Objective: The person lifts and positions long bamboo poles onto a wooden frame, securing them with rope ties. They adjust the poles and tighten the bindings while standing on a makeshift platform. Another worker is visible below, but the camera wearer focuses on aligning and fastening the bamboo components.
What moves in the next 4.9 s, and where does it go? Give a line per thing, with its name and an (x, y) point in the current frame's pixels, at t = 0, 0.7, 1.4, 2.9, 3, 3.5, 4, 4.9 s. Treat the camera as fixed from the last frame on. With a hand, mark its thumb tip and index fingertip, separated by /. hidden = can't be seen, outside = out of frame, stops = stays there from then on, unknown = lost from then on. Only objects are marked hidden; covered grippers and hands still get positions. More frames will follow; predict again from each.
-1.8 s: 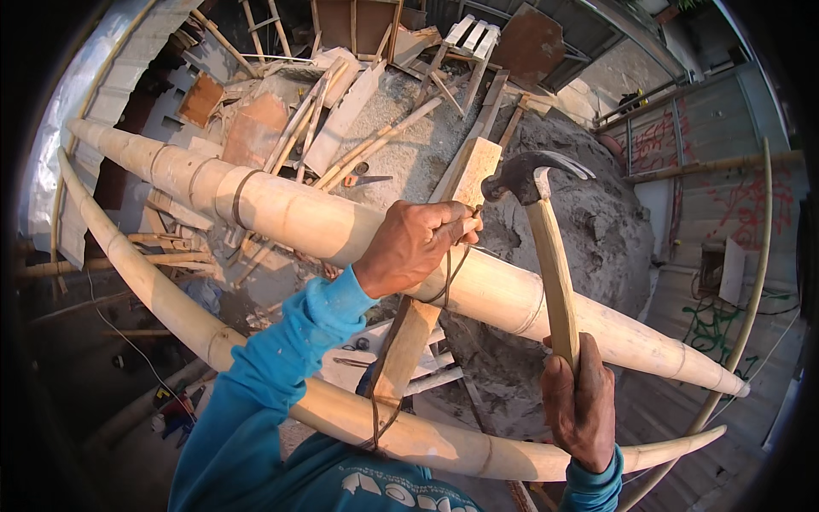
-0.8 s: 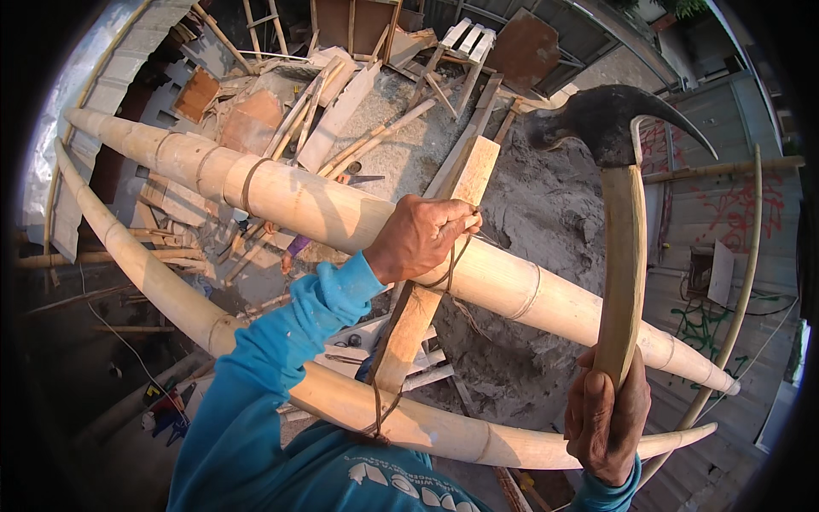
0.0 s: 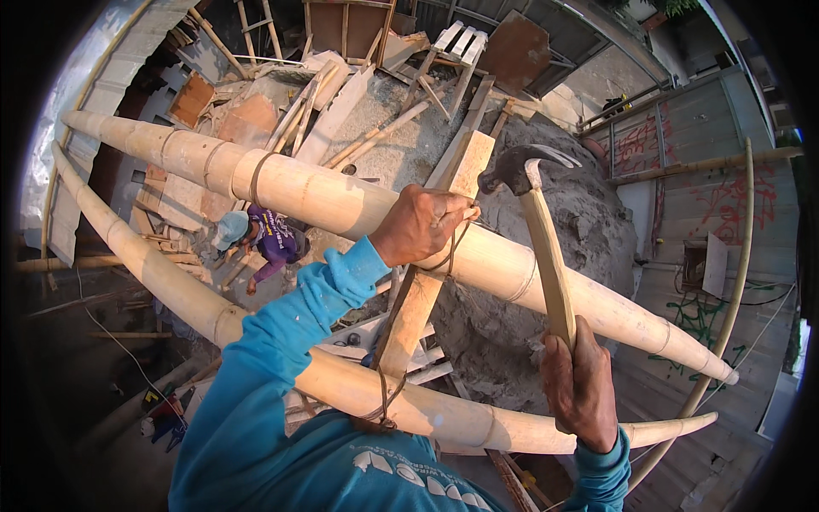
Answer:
claw hammer with wooden handle: (545, 243) (523, 255) (555, 286) (585, 299) (499, 268) (501, 274) (486, 283) (739, 468)
left hand: (461, 213)/(469, 205) (465, 214)/(471, 207) (415, 279)/(389, 266) (443, 302)/(417, 273) (441, 301)/(414, 271) (444, 293)/(420, 271) (444, 305)/(423, 279) (442, 301)/(416, 272)
right hand: (554, 343)/(558, 338) (528, 342)/(536, 339) (522, 359)/(517, 362) (517, 352)/(520, 348) (492, 324)/(495, 324) (494, 326)/(491, 333) (471, 337)/(482, 341) (692, 428)/(663, 390)

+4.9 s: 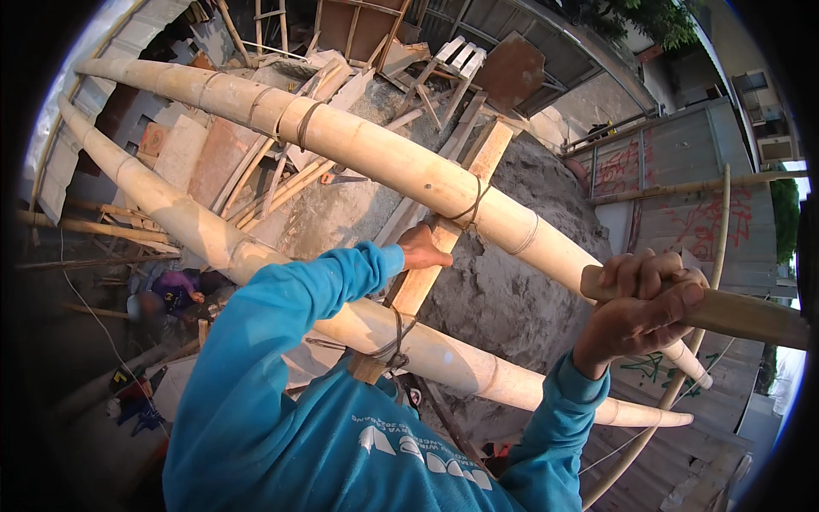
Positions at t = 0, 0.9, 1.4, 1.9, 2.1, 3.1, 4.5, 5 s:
claw hammer with wooden handle: (749, 317) (743, 272) (620, 240) (596, 360) (592, 368) (592, 366) (336, 396) (248, 398)
left hand: (448, 263)/(423, 239) (445, 263)/(420, 237) (446, 263)/(421, 237) (445, 252)/(415, 220) (436, 251)/(412, 226) (267, 276)/(253, 257) (267, 392)/(267, 370) (249, 407)/(260, 407)
right hand: (695, 290)/(663, 271) (682, 262)/(660, 256) (573, 296)/(563, 300) (548, 378)/(543, 382) (541, 383)/(536, 386) (551, 375)/(547, 373) (320, 408)/(333, 414) (259, 433)/(271, 411)

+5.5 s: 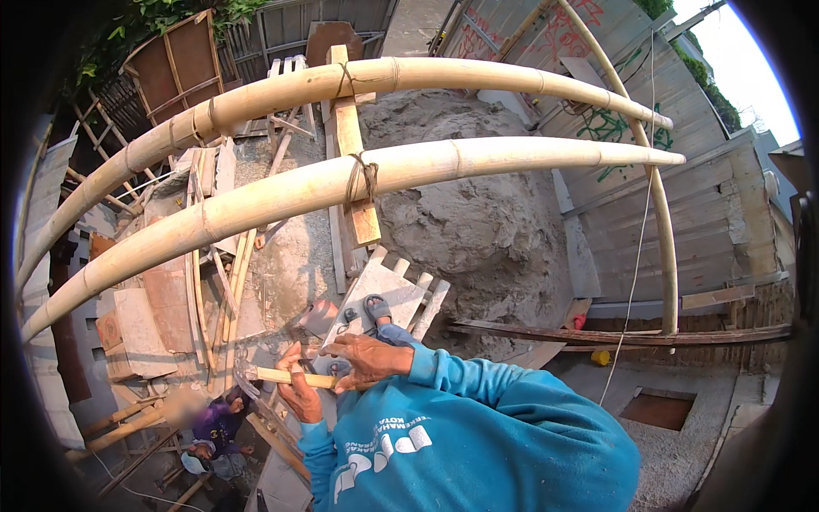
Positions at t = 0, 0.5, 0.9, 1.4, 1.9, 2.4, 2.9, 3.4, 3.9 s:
claw hammer with wooden handle: (284, 376) (344, 344) (369, 340) (359, 341) (355, 353) stops
left hand: (293, 367)/(296, 358) (347, 342)/(352, 341) (367, 405)/(361, 407) (365, 414)/(354, 418) (366, 403)/(359, 408) (361, 399)/(356, 402) (369, 423)/(362, 424) (364, 420)/(356, 423) (357, 400)/(350, 402)
right hand: (340, 387)/(326, 352) (376, 353)/(375, 342) (385, 349)/(390, 340) (376, 351)/(372, 339) (364, 348)/(364, 341) (341, 317)/(341, 309) (374, 336)/(372, 331) (376, 343)/(374, 337) (364, 355)/(372, 356)

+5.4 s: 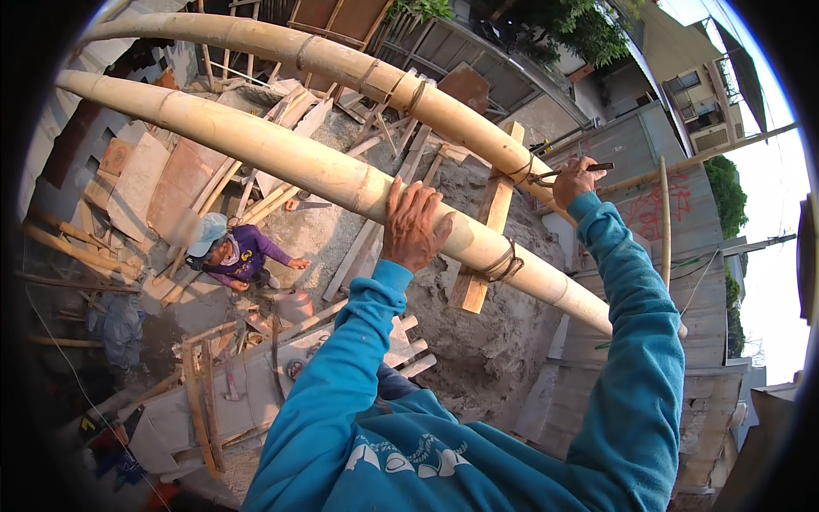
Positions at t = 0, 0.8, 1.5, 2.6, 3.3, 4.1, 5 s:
black metal pincers: (566, 172) (550, 173) (555, 186) (553, 191) (557, 192) (548, 196) (676, 330)
left hand: (452, 215)/(439, 195) (451, 215)/(438, 198) (434, 223)/(433, 204) (435, 220)/(437, 202) (429, 218)/(434, 198) (430, 213)/(433, 196) (455, 265)/(500, 233)
right hand: (563, 186)/(570, 171) (565, 195)/(568, 188) (580, 199)/(578, 195) (566, 217)/(576, 202) (582, 210)/(578, 195) (556, 217)/(565, 225) (653, 335)/(669, 317)

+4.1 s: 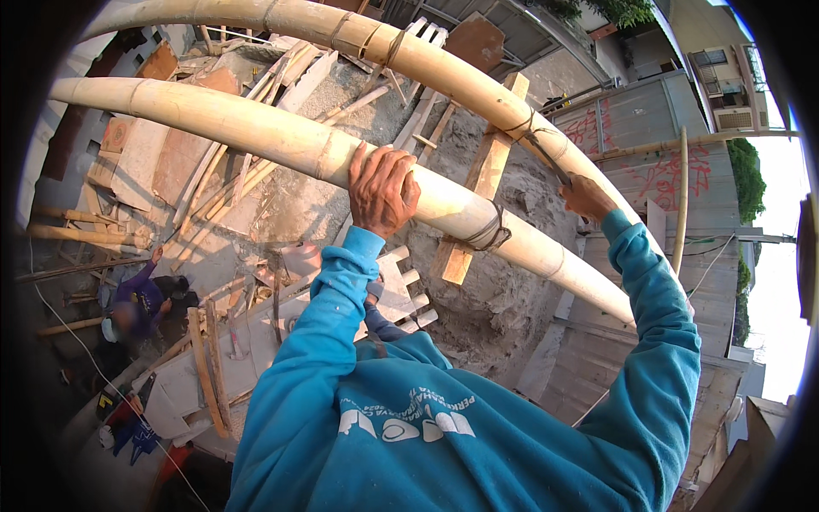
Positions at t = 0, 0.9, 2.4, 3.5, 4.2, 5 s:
black metal pincers: (552, 160) (666, 334) (539, 219) (546, 237) (539, 244) (533, 245)
left hand: (410, 177)/(413, 159) (443, 230)/(493, 198) (463, 238)/(503, 201) (456, 240)/(501, 205) (461, 230)/(501, 197) (481, 227)/(505, 207)
right hand: (561, 183)/(571, 193) (650, 341)/(672, 321) (572, 217)/(577, 210) (574, 246)/(570, 239) (561, 270)/(579, 284) (558, 273)/(557, 277)

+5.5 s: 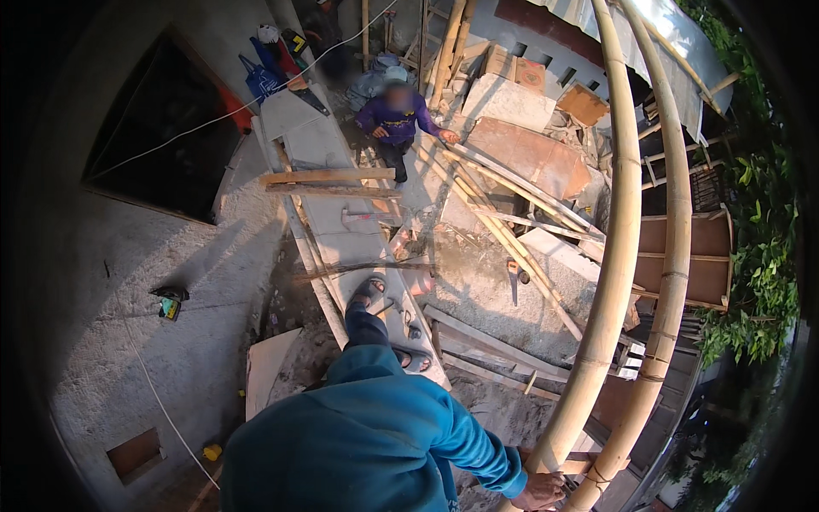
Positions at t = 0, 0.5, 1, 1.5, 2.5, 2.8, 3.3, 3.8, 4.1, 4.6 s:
black metal pincers: outside outside outside outside (513, 511) (455, 503) (416, 463) (430, 446) (430, 437) (456, 392)
left hand: (551, 509)/(552, 498) outside outside/(577, 483) (520, 507)/(557, 480) (527, 490)/(555, 477) (522, 491)/(552, 482) (507, 495)/(530, 493) (507, 487)/(541, 493) (473, 417)/(501, 393) (467, 409)/(484, 393)
right hand: (506, 496)/(500, 499) outside outside outside outside outside (398, 474)/(389, 470) (408, 452)/(410, 448) (407, 445)/(422, 439) (420, 396)/(463, 401)

